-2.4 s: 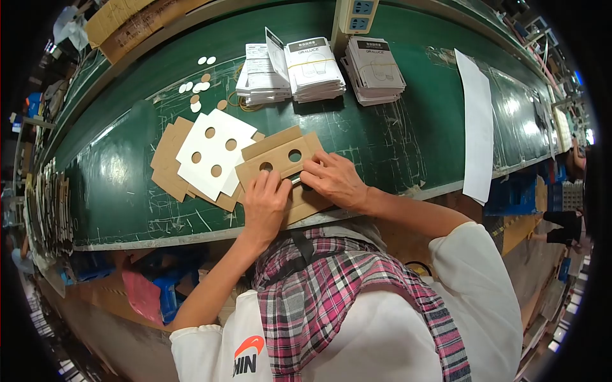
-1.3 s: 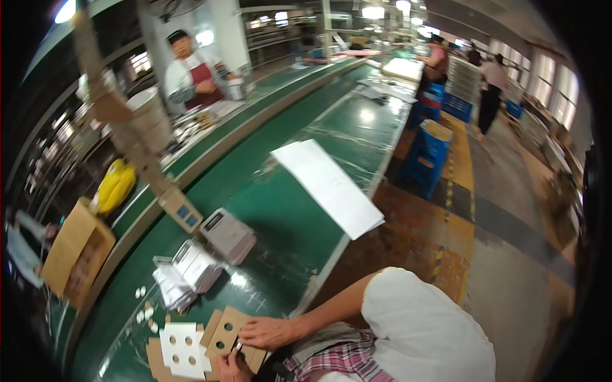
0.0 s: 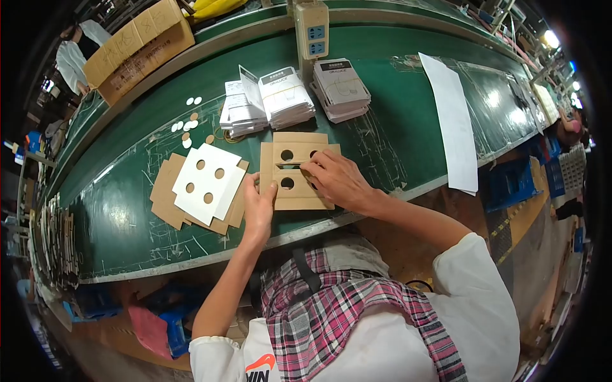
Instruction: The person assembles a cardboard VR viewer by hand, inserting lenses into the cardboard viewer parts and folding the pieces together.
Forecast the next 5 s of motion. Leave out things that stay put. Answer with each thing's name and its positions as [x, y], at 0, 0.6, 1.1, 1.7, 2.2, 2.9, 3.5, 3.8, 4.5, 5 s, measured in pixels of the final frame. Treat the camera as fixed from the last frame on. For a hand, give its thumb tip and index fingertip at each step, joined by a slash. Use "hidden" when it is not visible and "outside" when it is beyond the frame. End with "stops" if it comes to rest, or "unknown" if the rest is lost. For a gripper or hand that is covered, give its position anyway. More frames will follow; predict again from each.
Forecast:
left hand: [274, 183]/[266, 174] [278, 197]/[259, 178] [288, 179]/[286, 169] [290, 176]/[287, 171] [289, 191]/[291, 181] [290, 203]/[291, 183] [273, 186]/[268, 171] [270, 176]/[262, 166] [258, 165]/[266, 160] [258, 162]/[270, 158]
right hand: [316, 177]/[308, 168] [311, 184]/[308, 174] [311, 180]/[310, 174] [310, 174]/[309, 169] [312, 185]/[311, 181] [326, 203]/[312, 181] [321, 205]/[312, 186] [328, 206]/[316, 188] [336, 158]/[327, 150] [332, 159]/[321, 154]

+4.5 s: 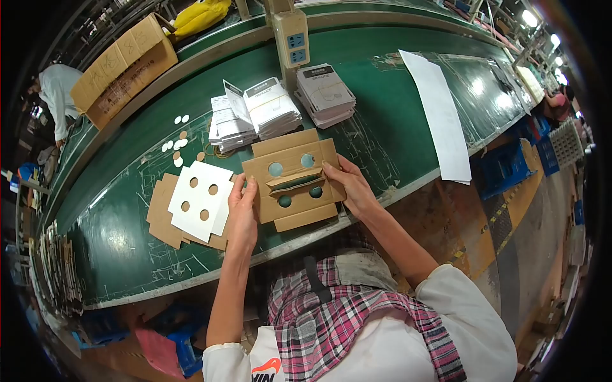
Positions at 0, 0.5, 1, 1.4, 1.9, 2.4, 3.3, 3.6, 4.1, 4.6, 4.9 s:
brown cardboard panel with four holes and centre slot: [295, 180] [294, 182] [301, 168] [314, 162] [331, 146] [365, 51] [370, 32] [355, 11] hidden hidden hidden
left hand: [251, 178]/[258, 173] [251, 175]/[262, 170] [277, 168]/[276, 157] [288, 166]/[294, 156] [303, 150]/[305, 140] [306, 72]/[294, 55] [176, 126]/[181, 124] [166, 140]/[168, 138] [156, 186]/[156, 185] [174, 186]/[167, 181] [191, 130]/[187, 127]
right hand: [327, 163]/[318, 156] [323, 165]/[312, 161] [327, 155]/[321, 145] [346, 144]/[337, 140] [373, 130]/[357, 127] [395, 60]/[389, 60] [387, 28]/[388, 30] [374, 15]/[371, 15] [359, 9]/[357, 12] [402, 15]/[398, 14] [378, 62]/[373, 60]

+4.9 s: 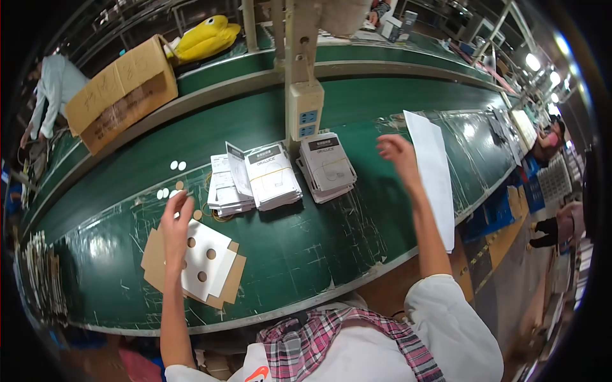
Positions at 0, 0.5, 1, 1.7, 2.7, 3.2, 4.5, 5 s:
white and brown cardboard panel with four holes: [201, 260] [201, 260] [201, 260] [201, 260] [201, 260] [200, 257] [253, 253] [260, 248]
loose stack of white printed leaflets: [230, 183] [233, 182] [232, 182] [238, 186] [340, 190] [373, 145] [361, 150] [361, 150]
left hand: [193, 202]/[187, 192] [226, 186]/[206, 171] [225, 178]/[224, 177] [230, 187]/[229, 175] [268, 222]/[272, 212] [184, 254]/[169, 245] [241, 268]/[236, 250] [188, 271]/[167, 256]
right hand: [386, 143]/[381, 139] [362, 184]/[357, 177] [369, 196]/[365, 190] [354, 197]/[351, 185] [353, 191]/[345, 179] [381, 146]/[374, 141] [275, 239]/[278, 213] [273, 233]/[273, 214]

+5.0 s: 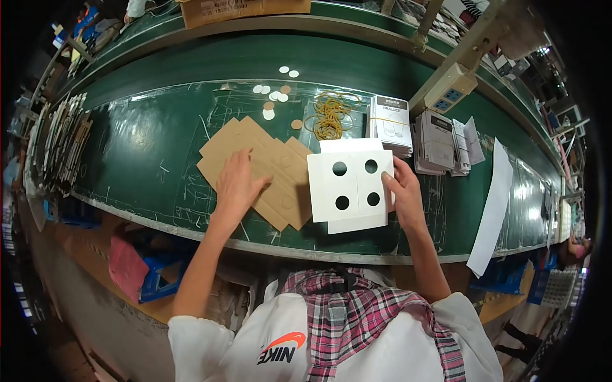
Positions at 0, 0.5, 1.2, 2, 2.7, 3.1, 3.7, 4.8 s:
white and brown cardboard panel with four holes: [353, 185] [355, 157] [321, 178] [332, 193] hidden hidden [331, 192] [326, 185]
cardboard sheets with unpunched circles: [280, 184] [275, 176] [310, 188] [340, 184] [356, 231] [354, 228] [322, 188] [321, 181]
left hand: [265, 174]/[250, 149] [258, 164]/[256, 158] [267, 160]/[280, 160] [303, 191]/[303, 172] [322, 233]/[330, 226] [322, 233]/[326, 223] [276, 196]/[282, 202] [297, 217]/[291, 204]
right hand: [386, 174]/[387, 158] [393, 154]/[387, 145] [354, 216]/[336, 208] [394, 220]/[408, 187] [394, 232]/[392, 225] [393, 228]/[390, 220] [368, 186]/[371, 171] [357, 195]/[362, 183]

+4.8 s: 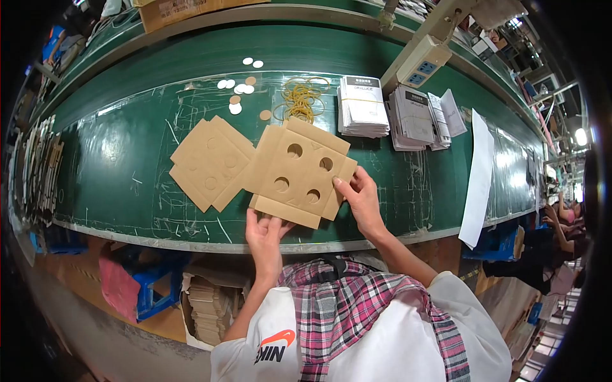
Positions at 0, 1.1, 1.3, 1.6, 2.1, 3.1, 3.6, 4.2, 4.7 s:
white and brown cardboard panel with four holes: [303, 174] [317, 197] [317, 201] [319, 201] [335, 189] [333, 185] [334, 192] [340, 204] [335, 197]
cardboard sheets with unpunched circles: [296, 171] [312, 197] [313, 201] [315, 200] [333, 187] [330, 184] [332, 191] [339, 205] [335, 197]
left hand: [277, 212]/[268, 198] [289, 209]/[290, 193] [286, 202]/[288, 190] [295, 201]/[294, 190] [320, 200]/[310, 185] [315, 186]/[312, 172] [310, 184]/[306, 171] [324, 175]/[321, 169] [331, 172]/[322, 169]
right hand: [337, 180]/[340, 167] [344, 188]/[339, 166] [346, 187]/[339, 167] [348, 185]/[341, 172] [357, 184]/[365, 156] [361, 178]/[358, 160] [356, 182]/[351, 162] [349, 178]/[343, 167] [346, 169]/[346, 163]

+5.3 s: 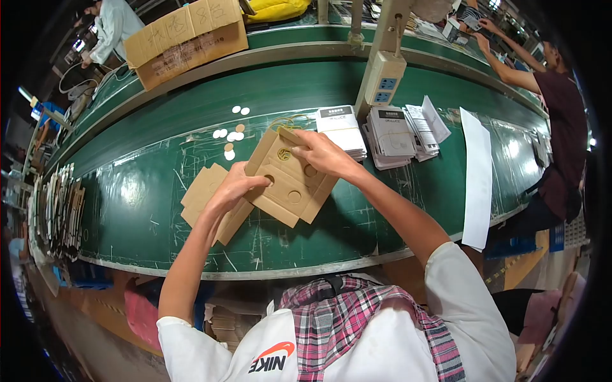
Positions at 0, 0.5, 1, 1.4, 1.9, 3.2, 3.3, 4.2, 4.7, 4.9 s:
white and brown cardboard panel with four holes: [289, 176] [272, 157] [251, 150] [247, 152] [253, 152] [275, 181] [281, 186] [275, 181] [252, 163] [257, 162]
cardboard sheets with unpunched circles: [289, 176] [272, 157] [251, 150] [247, 152] [253, 152] [275, 181] [281, 186] [275, 181] [252, 163] [257, 162]
left hand: [272, 182]/[271, 174] [253, 154]/[257, 146] [234, 153]/[237, 145] [230, 153]/[231, 143] [236, 157]/[238, 151] [252, 161]/[256, 151] [269, 174]/[272, 163] [261, 178]/[258, 168] [241, 164]/[239, 154] [245, 165]/[242, 154]
right hand: [294, 148]/[294, 140] [273, 132]/[271, 117] [265, 131]/[270, 109] [258, 129]/[272, 109] [267, 127]/[269, 125] [286, 173]/[282, 167] [290, 178]/[287, 172] [288, 164]/[287, 154] [268, 143]/[279, 124] [266, 159]/[267, 142]

